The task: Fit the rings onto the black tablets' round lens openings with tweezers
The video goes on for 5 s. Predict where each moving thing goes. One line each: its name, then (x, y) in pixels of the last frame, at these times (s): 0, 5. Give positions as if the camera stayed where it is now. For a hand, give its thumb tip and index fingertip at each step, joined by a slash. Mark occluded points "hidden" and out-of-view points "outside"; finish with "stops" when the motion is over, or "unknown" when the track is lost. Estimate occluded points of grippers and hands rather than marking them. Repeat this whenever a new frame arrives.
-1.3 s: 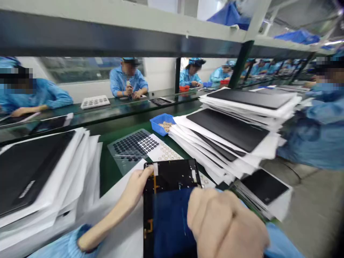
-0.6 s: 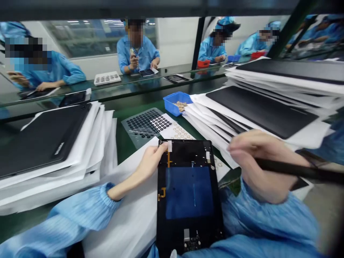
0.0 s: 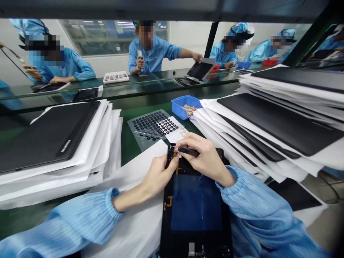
black tweezers: (188, 152) (225, 174)
black tablet shell: (196, 203) (158, 187)
right hand: (181, 150)/(176, 151) (200, 179)/(199, 173)

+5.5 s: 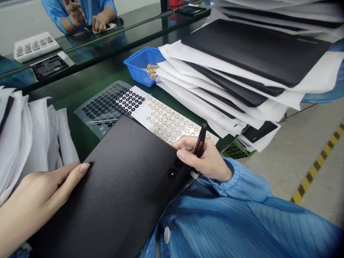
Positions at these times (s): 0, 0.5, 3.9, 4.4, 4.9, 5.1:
black tweezers: (199, 143) (195, 144) (88, 94) (238, 77) (305, 111) (332, 107)
black tablet shell: (116, 197) (122, 209) hidden hidden hidden hidden
stack of black tablet shells with white sheets: (250, 77) (250, 77) (250, 77) (250, 77) (250, 77) (276, 66)
right hand: (174, 155)/(171, 155) (173, 155)/(172, 160) (35, 59)/(83, 116) (208, 94)/(212, 114) (277, 108)/(294, 86) (307, 85)/(281, 90)

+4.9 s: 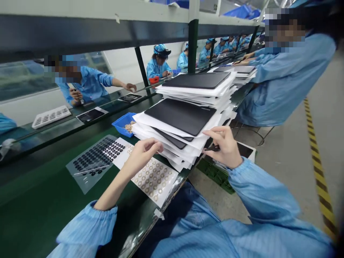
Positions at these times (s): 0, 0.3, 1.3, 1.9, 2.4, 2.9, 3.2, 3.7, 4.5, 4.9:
black tweezers: (212, 148) (218, 146) (254, 133) outside (134, 146) (133, 147) (134, 147) (129, 182) (145, 188) (145, 187)
black tablet shell: (180, 116) (180, 116) (175, 118) outside outside outside stops
stack of black tablet shells with white sheets: (175, 134) (178, 131) (173, 139) outside outside stops
gold adhesive ring: hidden hidden hidden hidden hidden hidden hidden (118, 219) (127, 224) (126, 223)
right hand: (200, 148)/(200, 135) (202, 136)/(194, 138) (220, 123)/(214, 120) unknown

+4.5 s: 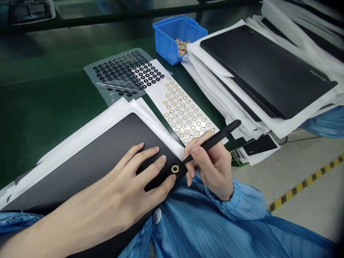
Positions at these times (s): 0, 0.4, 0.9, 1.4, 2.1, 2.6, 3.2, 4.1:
black tweezers: (212, 142) (214, 141) (226, 148) (232, 150) (236, 163) outside (131, 71) (121, 69)
gold adhesive ring: (175, 169) (175, 168) (175, 168) (176, 164) (174, 170) (181, 34) hidden hidden
clear sheet of black rings: (118, 75) (118, 75) (118, 75) (118, 75) (118, 75) (118, 75) (118, 75) (114, 68)
left hand: (152, 192)/(174, 180) (150, 189)/(172, 179) (158, 194)/(175, 176) (161, 195)/(178, 169) (158, 179)/(166, 156) (154, 178)/(164, 157) (85, 96)/(85, 104) (112, 82)/(116, 90)
right hand: (193, 147)/(195, 151) (191, 148)/(194, 152) (188, 159)/(195, 157) (195, 159)/(200, 155) (189, 168)/(199, 172) outside (128, 82)/(132, 83) (119, 78)/(122, 73)

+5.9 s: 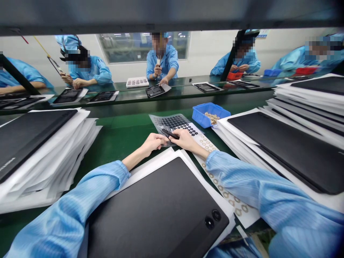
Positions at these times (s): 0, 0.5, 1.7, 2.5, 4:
black tweezers: (170, 133) (183, 130) (223, 197) (224, 189) (248, 153)
black tablet shell: (157, 214) (157, 214) (157, 214) (157, 227) (110, 147)
left hand: (169, 139)/(168, 142) (165, 143)/(155, 151) (188, 203)/(173, 210) (168, 164)/(161, 155) (128, 131)/(123, 127)
right hand: (170, 138)/(176, 141) (176, 140)/(180, 142) (221, 214)/(226, 221) (214, 194)/(223, 203) (232, 145)/(225, 166)

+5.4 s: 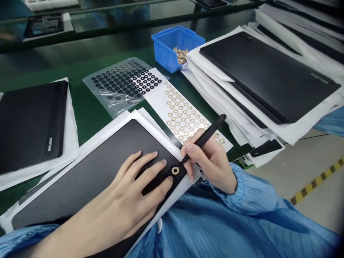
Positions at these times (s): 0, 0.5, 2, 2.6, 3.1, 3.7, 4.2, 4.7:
black tweezers: (204, 139) (206, 139) outside (107, 79) (114, 73) (98, 93) (110, 87) (110, 90)
gold adhesive ring: (175, 171) (175, 170) (181, 33) hidden hidden hidden hidden hidden
clear sheet of black rings: (116, 85) (116, 85) (116, 85) (116, 85) (116, 83) (118, 78) (120, 83) (121, 80)
left hand: (154, 196)/(172, 183) (156, 194)/(176, 182) (121, 124)/(121, 124) (106, 103)/(100, 111) (104, 83)/(111, 92) (108, 89)/(113, 93) stops
right hand: (185, 145)/(189, 150) (184, 147)/(189, 151) outside (108, 96)/(112, 88) (105, 82)/(118, 90) (106, 111)/(108, 99) (108, 93)/(103, 95) (112, 98)/(114, 99)

